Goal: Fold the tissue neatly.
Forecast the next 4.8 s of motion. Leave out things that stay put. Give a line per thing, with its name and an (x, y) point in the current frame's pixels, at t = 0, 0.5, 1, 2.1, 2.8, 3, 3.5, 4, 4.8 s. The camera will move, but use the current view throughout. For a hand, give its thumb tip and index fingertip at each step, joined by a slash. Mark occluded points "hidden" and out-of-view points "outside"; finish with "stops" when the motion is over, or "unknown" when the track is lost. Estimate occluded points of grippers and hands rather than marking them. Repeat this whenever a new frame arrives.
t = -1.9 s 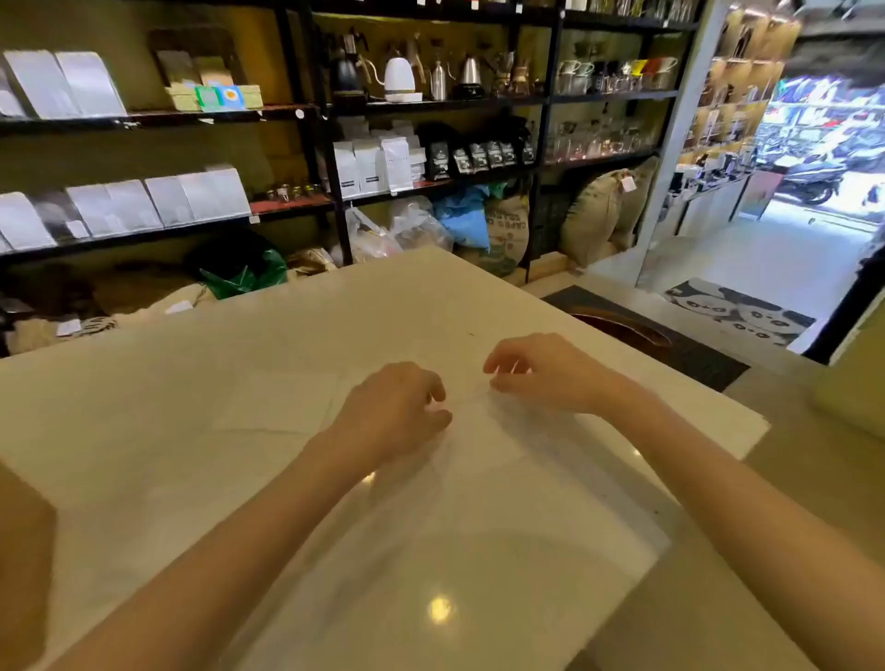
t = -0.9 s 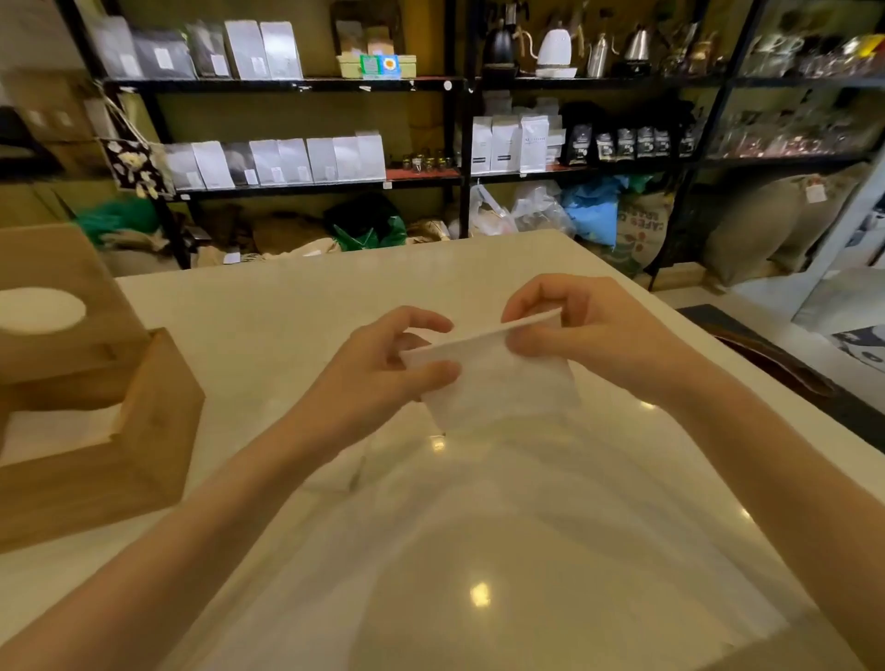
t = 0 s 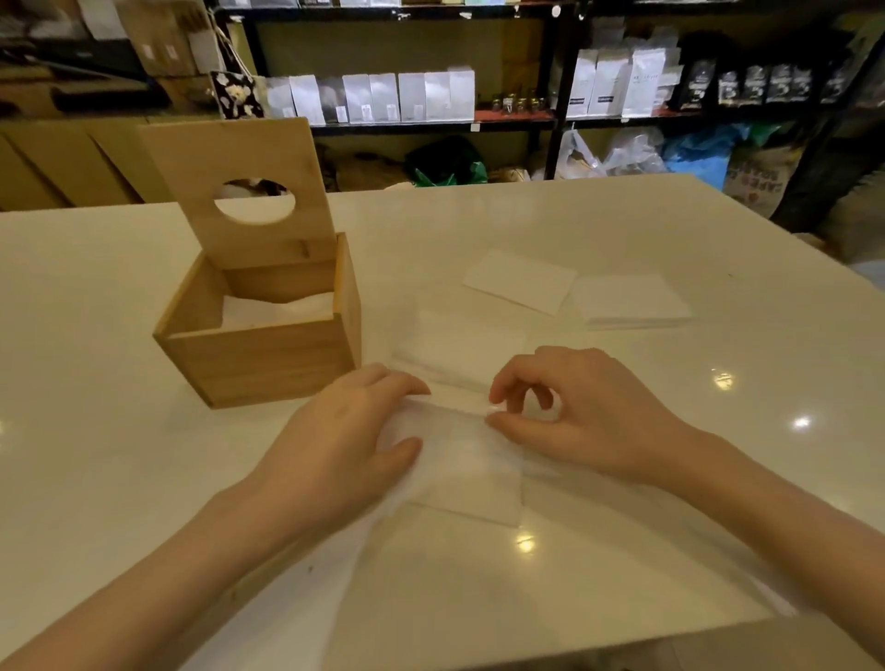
white folded tissue: (459, 349) (459, 349) (452, 320) (456, 423) (466, 455) stops
white folded tissue: (520, 281) (520, 281) (520, 281) (520, 281) (520, 281) (520, 281) (520, 281) (527, 291) (514, 253)
left hand: (435, 427)/(443, 374) (457, 444)/(460, 429) (477, 374)/(473, 387) (403, 407)/(435, 389) (423, 422)/(434, 392) (438, 453)/(449, 428) (512, 274)/(517, 255) (511, 264)/(509, 241) (479, 206)/(495, 210)
right hand: (485, 418)/(489, 407) (468, 384)/(459, 361) (513, 312)/(499, 306) (506, 413)/(498, 393) (509, 434)/(503, 385) (513, 460)/(498, 443) (559, 276)/(549, 250) (553, 273)/(558, 265) (562, 205)/(549, 210)

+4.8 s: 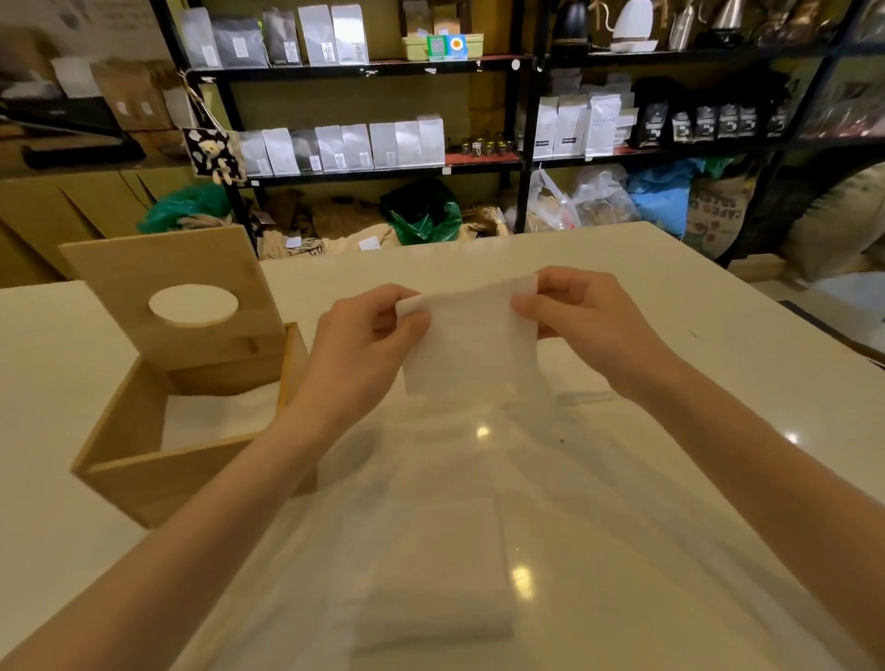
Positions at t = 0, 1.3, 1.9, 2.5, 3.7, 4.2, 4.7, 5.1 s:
white folded tissue: (470, 339) (436, 567) (436, 567) (436, 567) (436, 567) hidden hidden hidden
white folded tissue stack: (589, 380) (589, 380) (589, 380) (580, 372) (443, 516) (426, 575) stops
left hand: (427, 303)/(443, 305) (393, 580)/(404, 517) (560, 374)/(564, 347) (553, 357)/(545, 333) (374, 459)/(374, 426) (370, 535)/(378, 500) (384, 562)/(379, 473) (399, 561)/(391, 538)
right hand: (513, 293)/(500, 300) (462, 557)/(459, 520) (594, 383)/(568, 361) (625, 358)/(614, 333) (489, 504)/(482, 441) (462, 557)/(457, 480) (462, 551)/(454, 495) (455, 546)/(455, 529)

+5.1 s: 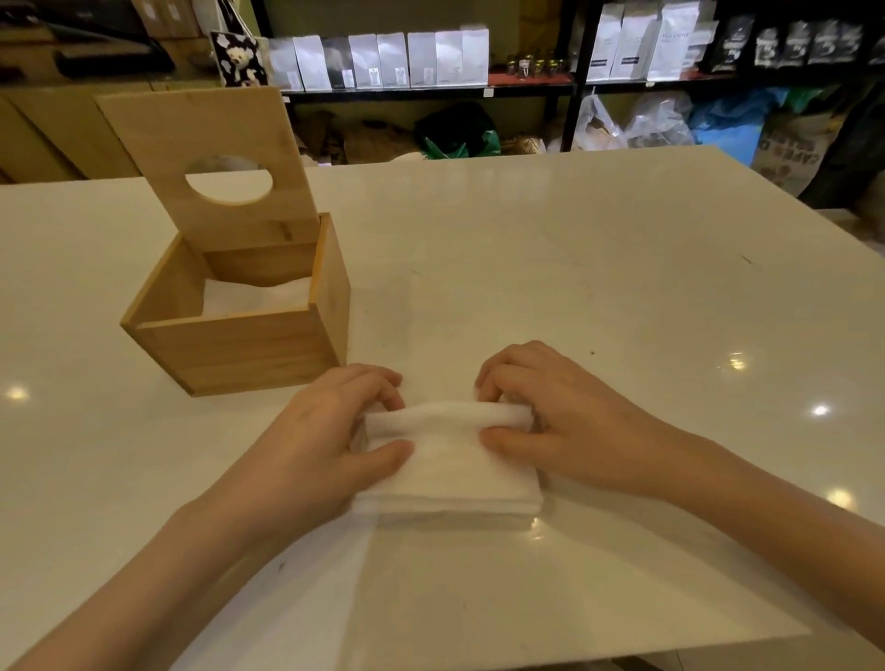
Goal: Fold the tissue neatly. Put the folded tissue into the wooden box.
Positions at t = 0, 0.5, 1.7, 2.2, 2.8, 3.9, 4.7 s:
white folded tissue stack: (448, 454) (426, 414) (182, 262) (220, 276) (232, 287) (152, 253) (152, 253)
left hand: (423, 438)/(416, 417) (390, 404)/(387, 346) (193, 247)/(170, 246) (209, 271)/(202, 275) (209, 265)/(215, 273) (201, 252)/(223, 330) (195, 270)/(229, 336)
right hand: (477, 431)/(478, 417) (458, 378)/(451, 376) (269, 233)/(275, 235) (291, 254)/(291, 258) (317, 250)/(314, 260) (263, 235)/(285, 315) (169, 269)/(253, 302)

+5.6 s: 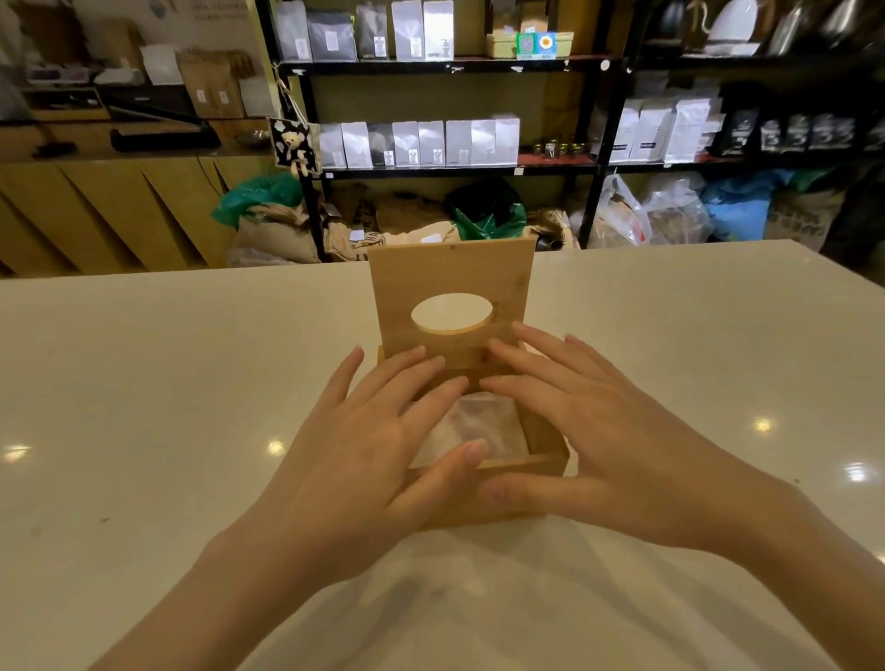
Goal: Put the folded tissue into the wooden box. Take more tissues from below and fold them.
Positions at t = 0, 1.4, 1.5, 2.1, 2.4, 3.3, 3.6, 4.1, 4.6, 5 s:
white tissue stack: hidden (546, 630) (546, 630) (546, 630) (546, 630) (541, 652) outside outside outside (734, 648)
left hand: (487, 438)/(485, 361) outside outside outside/(486, 656) outside/(477, 643) (478, 660)/(467, 626) outside outside outside (519, 661)/(516, 544)
right hand: (474, 483)/(453, 369) outside outside outside/(543, 642) outside/(534, 622) (568, 656)/(554, 645) outside outside outside (751, 640)/(682, 542)

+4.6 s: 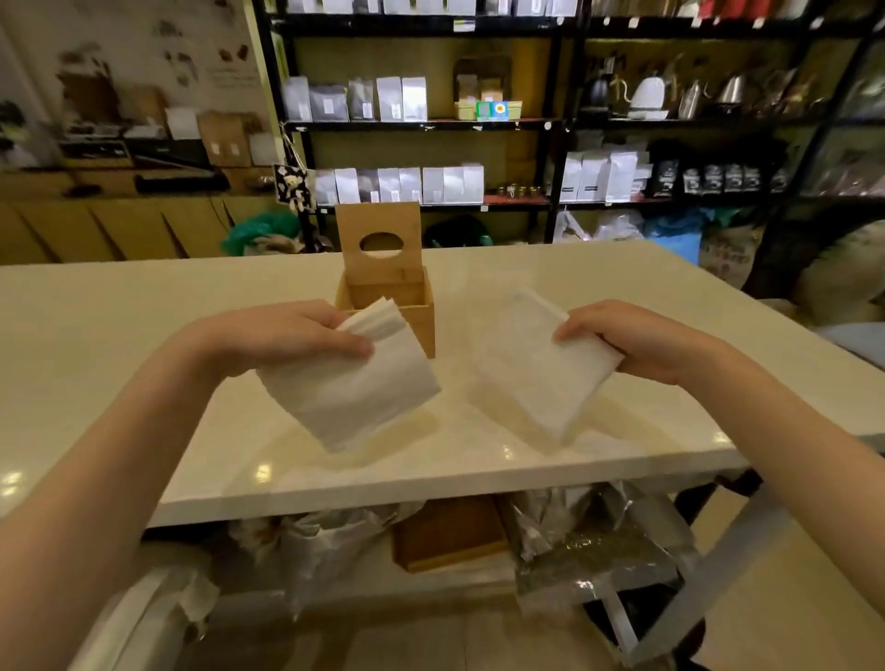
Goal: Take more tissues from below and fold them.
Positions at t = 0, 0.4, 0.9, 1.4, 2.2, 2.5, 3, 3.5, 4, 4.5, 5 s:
white tissue stack: (354, 379) (399, 338) (381, 384) (381, 384) (381, 384) (381, 384) (381, 384) (381, 384) (381, 384) (369, 404) (380, 396)
white tissue stack: (545, 362) (471, 335) (480, 379) (480, 379) (493, 384) (492, 318) (378, 319) (372, 368) (371, 371) (373, 381) (383, 374)
left hand: (384, 344)/(383, 363) (391, 358)/(397, 322) (408, 410)/(412, 363) (465, 358)/(474, 327) (476, 391)/(474, 380) (482, 336)/(482, 330) (353, 320)/(363, 324) (354, 367)/(361, 365) (340, 364)/(353, 346) (359, 394)/(369, 373) (366, 381)/(373, 368)
right hand: (550, 335)/(542, 342) (495, 353)/(476, 326) (481, 424)/(464, 384) (504, 361)/(497, 328) (500, 388)/(509, 378) (501, 321)/(506, 320) (404, 318)/(392, 314) (398, 352)/(395, 355) (405, 351)/(397, 334) (394, 391)/(394, 374) (401, 371)/(406, 371)

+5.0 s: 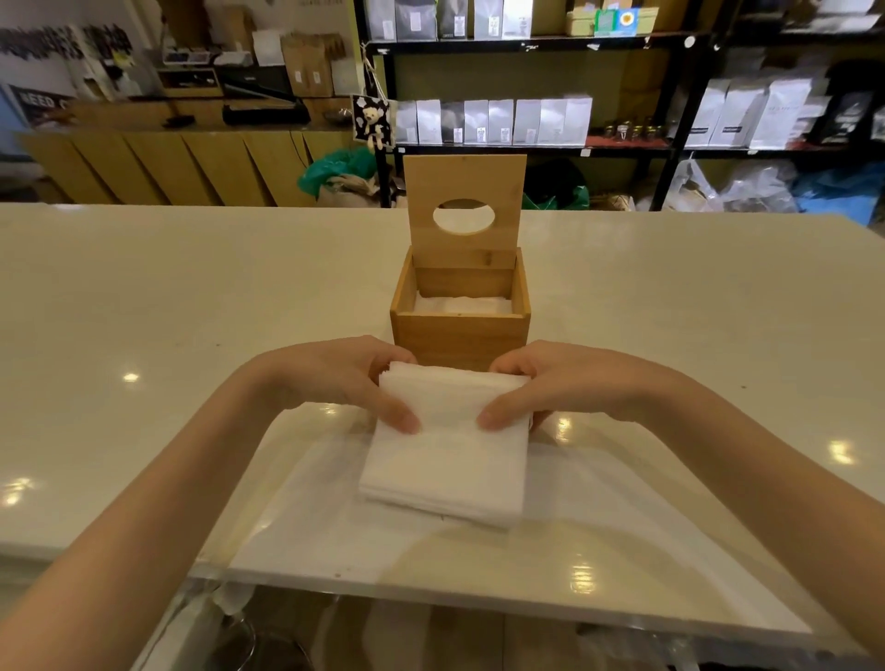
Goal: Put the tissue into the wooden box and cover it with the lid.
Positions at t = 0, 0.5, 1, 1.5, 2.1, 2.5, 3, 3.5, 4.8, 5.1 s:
white tissue stack: (440, 510) (463, 395) hidden hidden hidden hidden hidden hidden hidden hidden
white tissue stack: (448, 440) (472, 326) (456, 247) (451, 261) (460, 280) (458, 286) (456, 274) (464, 285) (460, 294) (459, 291)
left hand: (423, 428)/(435, 400) (422, 328)/(438, 315) (426, 252)/(428, 250) (430, 249)/(420, 260) (437, 276)/(418, 289) (434, 284)/(411, 286) (434, 259)/(418, 265) (440, 309)/(442, 274) (471, 295)/(460, 282) (470, 305)/(460, 288)
right hand: (474, 422)/(480, 411) (529, 315)/(497, 322) (496, 244)/(497, 257) (487, 255)/(503, 256) (485, 274)/(497, 283) (491, 279)/(509, 289) (493, 253)/(502, 262) (499, 312)/(486, 282) (456, 291)/(460, 280) (457, 300)/(463, 286)

